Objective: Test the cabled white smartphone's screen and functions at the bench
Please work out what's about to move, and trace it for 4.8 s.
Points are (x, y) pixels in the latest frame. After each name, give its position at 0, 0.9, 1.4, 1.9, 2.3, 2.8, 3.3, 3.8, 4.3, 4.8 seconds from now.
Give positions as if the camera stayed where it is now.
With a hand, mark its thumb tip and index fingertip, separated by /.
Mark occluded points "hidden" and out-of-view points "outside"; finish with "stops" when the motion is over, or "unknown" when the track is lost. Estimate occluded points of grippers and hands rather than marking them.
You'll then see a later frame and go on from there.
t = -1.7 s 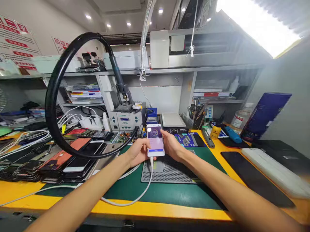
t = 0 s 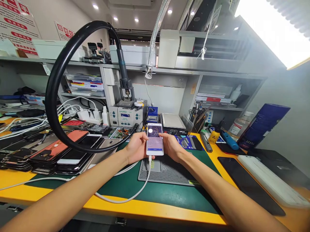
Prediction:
left hand: (150, 139)/(159, 138) (147, 137)/(158, 133) (146, 134)/(158, 131) (147, 135)/(160, 134) (147, 135)/(161, 134) (150, 136)/(159, 134) (151, 135)/(157, 134) (147, 131)/(159, 134) stops
right hand: (158, 134)/(150, 137) (168, 129)/(171, 134) (167, 136)/(173, 137) (166, 141)/(168, 139) (166, 143)/(166, 141) (166, 144)/(166, 143) (166, 143)/(164, 143) (164, 141)/(160, 137) (162, 127)/(153, 133) (161, 127)/(153, 134)

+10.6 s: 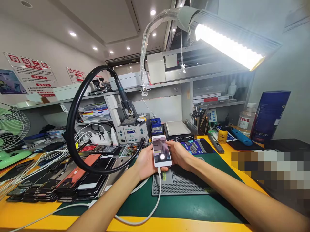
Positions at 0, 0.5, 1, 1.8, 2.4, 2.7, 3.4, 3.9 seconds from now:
right hand: (165, 142)/(160, 148) (165, 157)/(161, 150) (162, 157)/(161, 149) (163, 157)/(162, 150) (163, 155)/(162, 150) (162, 160)/(160, 151) stops

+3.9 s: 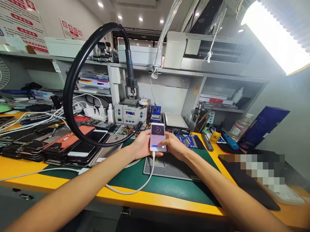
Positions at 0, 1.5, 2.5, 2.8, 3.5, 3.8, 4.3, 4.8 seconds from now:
right hand: (158, 145)/(157, 136) (160, 139)/(158, 135) (162, 141)/(159, 135) (162, 141)/(159, 135) (162, 143)/(156, 133) (161, 145)/(155, 133) stops

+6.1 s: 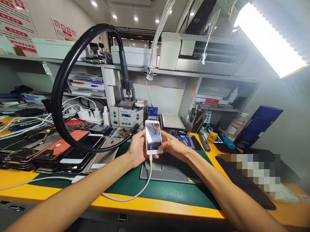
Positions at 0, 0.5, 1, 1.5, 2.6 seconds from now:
white smartphone with attached cable: (154, 137) (154, 138) (153, 138) (154, 139) (159, 152)
left hand: (149, 130)/(161, 135) (149, 131)/(161, 134) (149, 132)/(160, 135) (147, 129)/(161, 138) (151, 136)/(151, 146)
right hand: (161, 150)/(151, 133) (164, 147)/(153, 134) (160, 148)/(153, 136) (162, 146)/(155, 137) (162, 143)/(167, 151)

